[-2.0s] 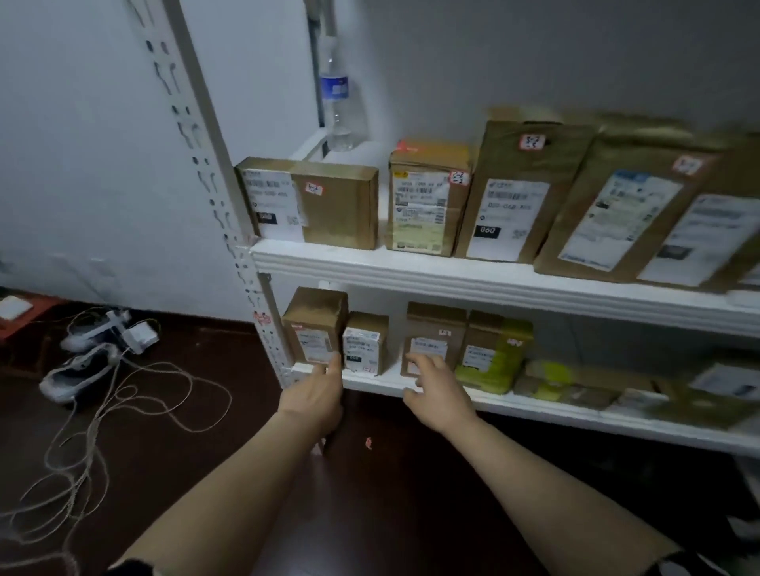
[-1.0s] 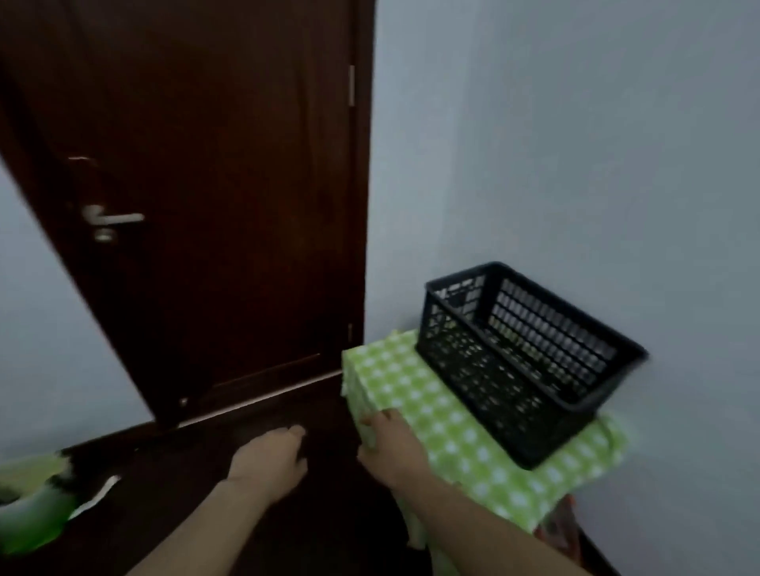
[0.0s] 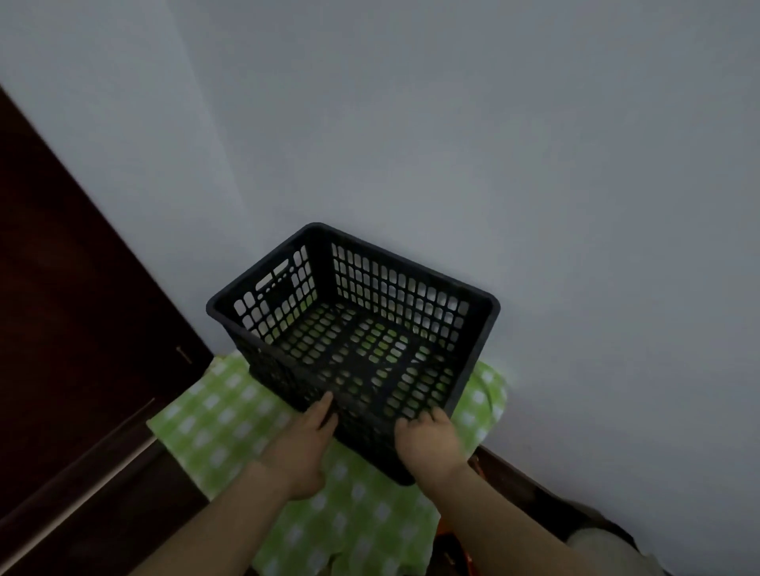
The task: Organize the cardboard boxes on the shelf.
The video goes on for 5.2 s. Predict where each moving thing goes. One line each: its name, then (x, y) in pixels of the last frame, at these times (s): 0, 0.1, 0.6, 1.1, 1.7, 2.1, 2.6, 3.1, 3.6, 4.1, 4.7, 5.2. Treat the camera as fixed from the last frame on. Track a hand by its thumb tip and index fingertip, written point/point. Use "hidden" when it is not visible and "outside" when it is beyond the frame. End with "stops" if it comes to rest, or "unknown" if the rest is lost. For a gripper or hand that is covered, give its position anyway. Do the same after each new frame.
left hand: (327, 462)/(342, 398) (325, 467)/(337, 403) outside/(56, 566) unknown
right hand: (415, 440)/(412, 429) (416, 443)/(409, 428) outside/(140, 514) unknown

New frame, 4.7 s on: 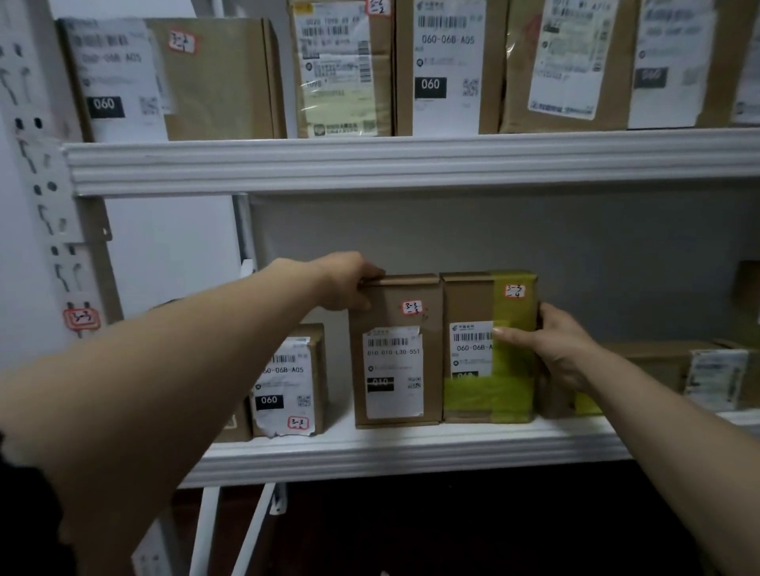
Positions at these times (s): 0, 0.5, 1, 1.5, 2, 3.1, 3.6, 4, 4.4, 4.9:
upright brown box 3-3-3: (398, 352) (365, 354) (360, 350) (360, 350) (360, 350) (360, 350) hidden hidden hidden hidden
upright box with yellow tape: (489, 348) (457, 350) (456, 350) (448, 330) stops
long low box with yellow tape: (653, 376) (653, 376) (653, 376) (653, 376) (635, 379) (631, 379) outside stops
box with sideways label 3-3-6: (747, 321) (747, 321) (747, 321) (747, 321) (747, 321) (747, 321) (747, 321) outside outside outside
left hand: (369, 302)/(382, 268) (326, 295)/(349, 269) (347, 276)/(370, 237) (569, 319)/(600, 303) (618, 362)/(610, 344) (611, 341)/(577, 335) outside outside/(737, 253) (743, 287)/(706, 254) outside
right hand: (483, 334)/(502, 313) (465, 329)/(471, 311) (465, 345)/(488, 315) (701, 361)/(675, 326) (635, 372)/(618, 332) (670, 356)/(630, 312) outside outside outside/(748, 254) outside

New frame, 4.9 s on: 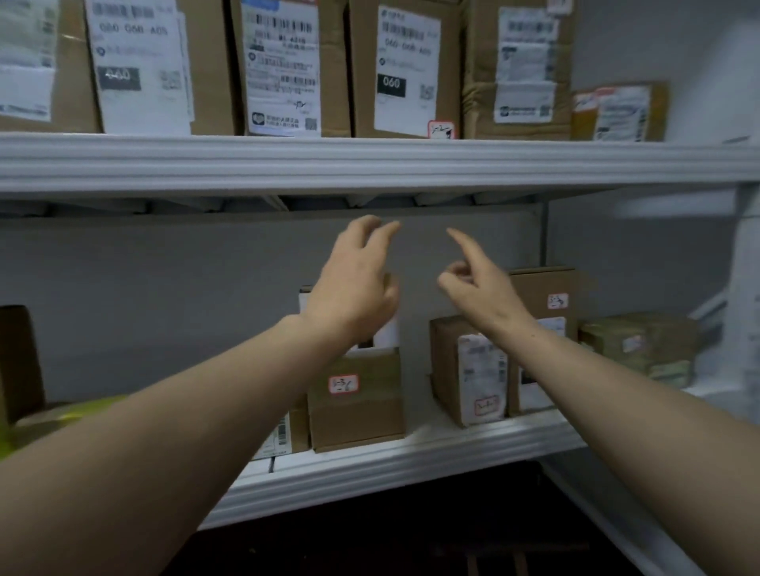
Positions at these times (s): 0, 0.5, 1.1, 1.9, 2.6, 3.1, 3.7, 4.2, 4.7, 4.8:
small box 3-3-7: (470, 371) (486, 384) (462, 391) (434, 352) (434, 352) (452, 375) (455, 373) (445, 382) (436, 387) (435, 388)
tall brown box 3-3-8: (544, 333) (537, 340) (514, 345) (531, 362) (519, 350) (518, 342) (520, 337) (506, 341) (503, 346) (502, 346)
left hand: (388, 269)/(392, 213) (484, 345)/(483, 331) (451, 350)/(458, 343) (519, 341)/(524, 306) (483, 307)/(489, 255) (436, 347)/(448, 287) (453, 344)/(446, 305) (447, 337)/(442, 317) (441, 347)/(438, 325) (441, 347)/(436, 325)
right hand: (435, 272)/(446, 225) (580, 274)/(593, 275) (531, 282)/(548, 302) (607, 287)/(595, 292) (505, 378)/(516, 346) (536, 376)/(534, 349) (537, 369)/(546, 338) (532, 376)/(523, 343) (529, 379)/(516, 347) (529, 379)/(516, 348)

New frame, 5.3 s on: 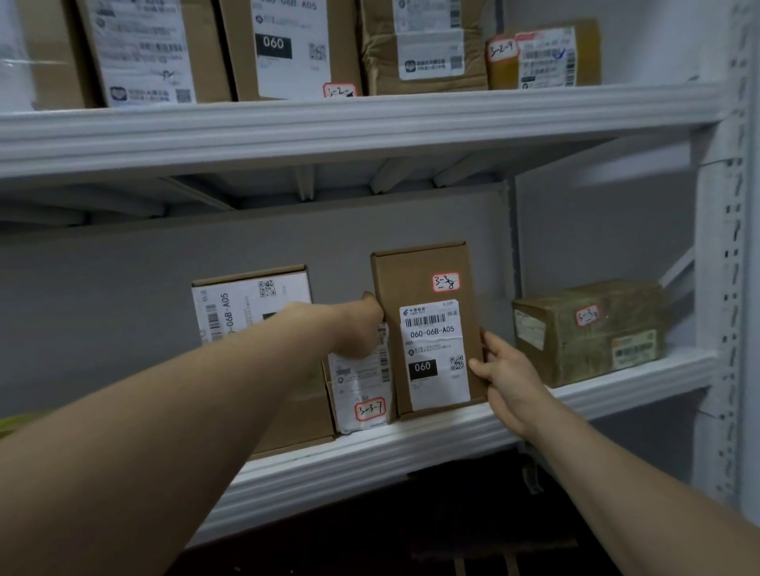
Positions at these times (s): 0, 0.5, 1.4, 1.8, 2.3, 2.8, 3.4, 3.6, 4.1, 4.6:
small box 3-3-7: (360, 380) (359, 323) (359, 323) (359, 323) (359, 323) (359, 323) (359, 323) (359, 323) hidden hidden
tall brown box 3-3-8: (429, 330) (438, 304) (438, 304) (438, 304) (438, 304) (438, 304) (438, 304) (438, 304) hidden hidden
tape-wrapped olive box: (590, 331) (590, 331) (568, 337) (547, 343) (554, 349) (554, 349) (554, 349) (554, 349) hidden hidden
left hand: (373, 328)/(364, 284) (394, 338)/(373, 246) (512, 325)/(520, 317) (499, 322)/(503, 319) (532, 322)/(562, 261) (515, 218)/(539, 180) outside outside outside unknown
right hand: (471, 367)/(461, 330) (501, 371)/(510, 310) (619, 343)/(613, 330) (592, 345)/(596, 334) (618, 336)/(634, 314) (616, 185)/(621, 173) outside outside outside outside

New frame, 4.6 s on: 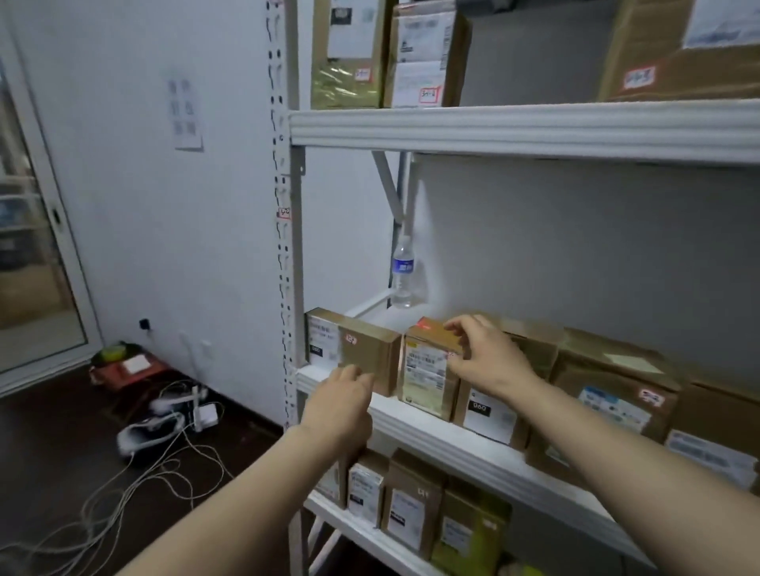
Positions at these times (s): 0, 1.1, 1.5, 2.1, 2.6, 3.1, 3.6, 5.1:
orange-topped box with yellowish label: (431, 369) (426, 369) (423, 367) (417, 363) stops
tall taped box 3-2-3: (499, 398) (499, 398) (499, 398) (499, 398) (499, 398) (498, 378) (493, 376) (488, 367)
taped box with blue-marked label 3-2-4: (612, 404) (612, 404) (612, 404) (612, 404) (612, 404) (612, 404) (612, 404) (580, 409)
left hand: (368, 409)/(376, 377) (347, 336)/(367, 319) (349, 333)/(368, 315) (348, 344)/(367, 318) (374, 331)/(382, 291) (432, 351)/(444, 327) (427, 355)/(437, 324) (496, 350)/(515, 310)
right hand: (448, 357)/(444, 329) (404, 359)/(417, 318) (403, 353)/(411, 316) (400, 345)/(397, 322) (409, 327)/(410, 285) (488, 356)/(497, 316) (479, 351)/(493, 307) (551, 360)/(575, 322)

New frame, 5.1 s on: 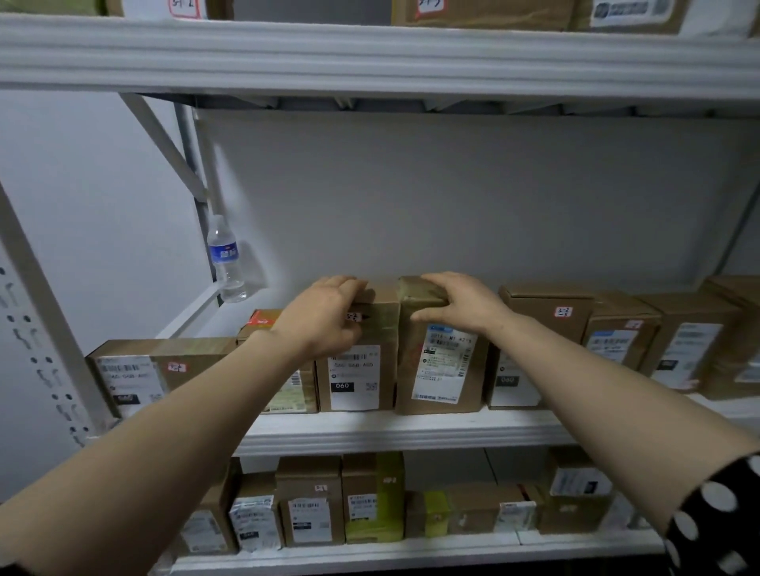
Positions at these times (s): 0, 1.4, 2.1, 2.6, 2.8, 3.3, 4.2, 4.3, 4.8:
taped box with blue-marked label 3-2-4: (442, 350) (463, 340) (463, 340) (463, 340) (463, 340) (463, 340) (463, 340) (463, 340) hidden
tall brown box 3-2-5: (540, 344) (554, 347) (539, 324) (539, 324) (539, 324) (539, 324) (539, 324) (539, 324) hidden
box with blue-striped label 3-2-6: (617, 333) (605, 350) (597, 365) stops
brown box with 060 label 3-2-7: (689, 341) (689, 341) (689, 341) (689, 341) (697, 342) (682, 348) (695, 347) (696, 347) (714, 350)
crumpled brown box 3-2-8: (736, 338) (736, 338) (736, 338) (736, 338) (743, 338) (738, 336) outside outside outside
left hand: (358, 323)/(365, 275) (530, 307)/(536, 284) (556, 310)/(545, 257) (702, 327)/(686, 272) (705, 336)/(670, 281) (677, 335)/(649, 293) (667, 335)/(635, 298) (667, 336)/(637, 297) (752, 325)/(706, 253)
right hand: (409, 314)/(419, 271) (601, 352)/(578, 286) (598, 354)/(580, 275) outside/(738, 243) outside/(740, 265) outside/(721, 270) outside/(719, 272) outside/(721, 272) outside/(752, 245)

